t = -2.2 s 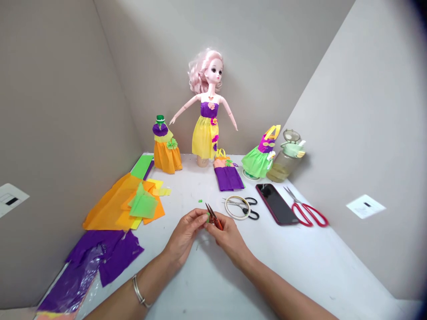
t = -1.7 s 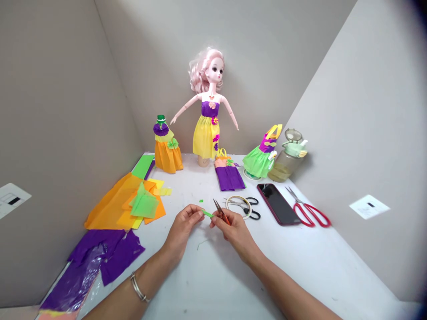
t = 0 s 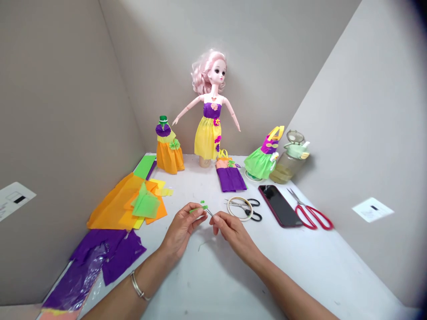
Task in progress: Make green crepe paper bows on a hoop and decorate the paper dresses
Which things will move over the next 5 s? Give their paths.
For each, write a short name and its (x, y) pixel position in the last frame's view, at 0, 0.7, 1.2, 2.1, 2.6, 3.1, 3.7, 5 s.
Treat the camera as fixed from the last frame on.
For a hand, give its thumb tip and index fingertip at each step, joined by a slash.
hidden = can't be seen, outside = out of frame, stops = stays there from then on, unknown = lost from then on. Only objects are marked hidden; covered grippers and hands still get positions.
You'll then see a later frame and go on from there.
green crepe paper strip: (199, 208) (201, 212) (203, 214) (206, 217) (207, 217) (204, 216) (209, 218) (206, 210)
orange thread snips: (211, 214) (212, 213) (213, 214) (216, 252) stops
thin white tape roll (hoop): (240, 209) (240, 209) (240, 209) (240, 209) (240, 209) (240, 209) (234, 205) (229, 204)
left hand: (203, 210)/(202, 210) (206, 214)/(203, 216) (207, 214)/(205, 216) (212, 218)/(210, 217) (208, 216)/(206, 220) (205, 218)/(203, 220) (211, 217)/(209, 220) (203, 212)/(203, 211)
right hand: (215, 216)/(214, 232) (215, 213)/(213, 229) (216, 212)/(215, 229) (213, 215)/(216, 222) (224, 205)/(224, 213) (260, 188)/(261, 201) (246, 215)/(239, 217) (236, 201)/(232, 202)

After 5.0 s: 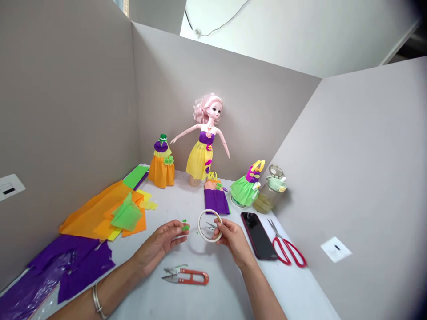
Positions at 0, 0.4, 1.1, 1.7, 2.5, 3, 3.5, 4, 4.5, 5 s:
green crepe paper strip: (185, 228) (186, 229) (190, 239) (190, 245) (191, 239) stops
thin white tape roll (hoop): (210, 226) (206, 227) (201, 230) (197, 236) (196, 238) (195, 236) (207, 224) (207, 227) (207, 230) (183, 224)
left hand: (183, 229)/(183, 228) (183, 230)/(184, 229) (187, 239)/(187, 241) (189, 247)/(188, 247) (189, 240)/(187, 243) (187, 234)/(186, 238) stops
right hand: (216, 223)/(212, 224) (214, 223)/(209, 224) (211, 227)/(206, 225) (202, 238)/(199, 241) (202, 234)/(206, 241) (205, 230)/(203, 229) (200, 238)/(199, 224) (201, 240)/(194, 224) (197, 241)/(192, 234) (204, 234)/(200, 233)

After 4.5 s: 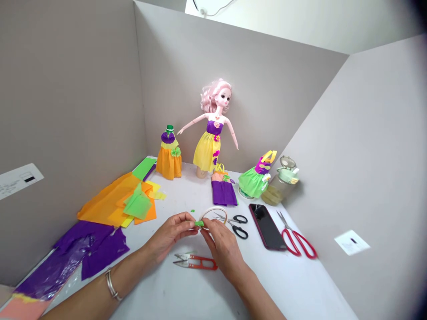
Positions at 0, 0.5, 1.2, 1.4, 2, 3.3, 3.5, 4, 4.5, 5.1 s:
green crepe paper strip: (199, 224) (198, 225) (204, 253) (203, 254) (192, 215) (173, 193) (174, 194) (175, 195) (178, 198) (182, 201)
thin white tape roll (hoop): (214, 220) (191, 214) (183, 215) (183, 216) (193, 219) (181, 199) (183, 200) (184, 202) (186, 205) (190, 210)
small green paper scrap: (192, 211) (192, 211) (192, 211) (192, 211) (192, 211) (192, 211) (198, 232) hidden hidden hidden
left hand: (196, 224)/(196, 226) (196, 224)/(195, 227) (204, 253)/(203, 253) (203, 253)/(203, 254) (187, 214)/(188, 216) (168, 196)/(169, 194) (170, 197)/(170, 195) (172, 199)/(172, 196) (174, 202)/(175, 200) (178, 206)/(179, 204)
right hand: (205, 230)/(200, 223) (212, 224)/(208, 223) (197, 212)/(195, 209) (195, 209)/(193, 209) (195, 207)/(196, 204) (223, 223)/(211, 220) (215, 230)/(204, 231) (204, 229)/(202, 231) (212, 232)/(210, 237) unknown

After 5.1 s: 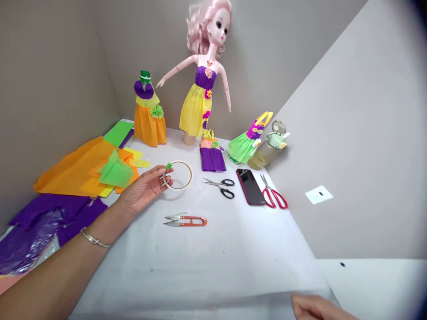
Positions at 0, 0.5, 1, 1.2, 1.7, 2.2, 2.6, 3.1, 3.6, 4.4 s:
green crepe paper strip: (169, 166) (175, 170) (185, 186) (189, 198) (181, 176) (190, 188) (192, 190) (189, 185) (189, 184) (190, 188)
thin white tape roll (hoop): (178, 175) (184, 179) (193, 188) (197, 193) (200, 184) (205, 181) (201, 181) (196, 178) (207, 185) (211, 187)
left hand: (165, 171)/(165, 169) (171, 175)/(171, 172) (182, 186)/(184, 186) (186, 195)/(187, 197) (177, 177)/(177, 179) (186, 188)/(186, 191) (188, 189)/(189, 192) (184, 186)/(185, 189) (185, 184)/(187, 186) (186, 188)/(187, 191)

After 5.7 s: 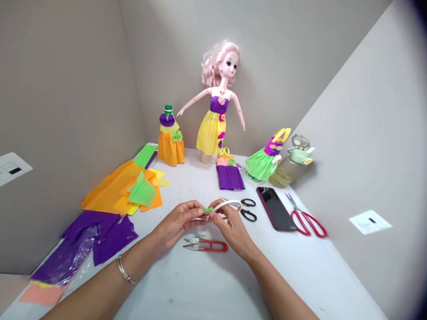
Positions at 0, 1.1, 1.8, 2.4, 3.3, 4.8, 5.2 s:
green crepe paper strip: (208, 211) (210, 216) (213, 221) (212, 220) (209, 213) (206, 222) (202, 221)
left hand: (205, 211)/(205, 215) (207, 216)/(207, 218) (209, 221)/(208, 222) (208, 220)/(207, 222) (205, 212)/(207, 215) (208, 223)/(208, 223) (206, 225)/(204, 224)
right hand: (210, 212)/(209, 216) (219, 204)/(215, 213) (218, 207)/(207, 207) (215, 208)/(204, 202) (215, 215)/(213, 218) (213, 215)/(213, 219) (213, 221)/(216, 228)

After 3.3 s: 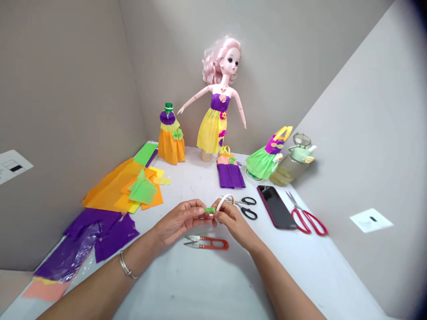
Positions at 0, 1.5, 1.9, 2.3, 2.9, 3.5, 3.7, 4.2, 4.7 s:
green crepe paper strip: (209, 211) (207, 220) (203, 219) (202, 219) (207, 214) stops
left hand: (206, 210)/(208, 213) (209, 221)/(209, 221) (207, 223)/(205, 222) (207, 223)/(208, 224) (208, 214)/(207, 217) stops
right hand: (216, 213)/(213, 216) (214, 214)/(214, 217) (214, 220)/(217, 226) (210, 225)/(210, 231) (212, 211)/(213, 215) (211, 212)/(212, 215) (211, 212)/(211, 216) (211, 212)/(212, 215) (212, 206)/(212, 222)

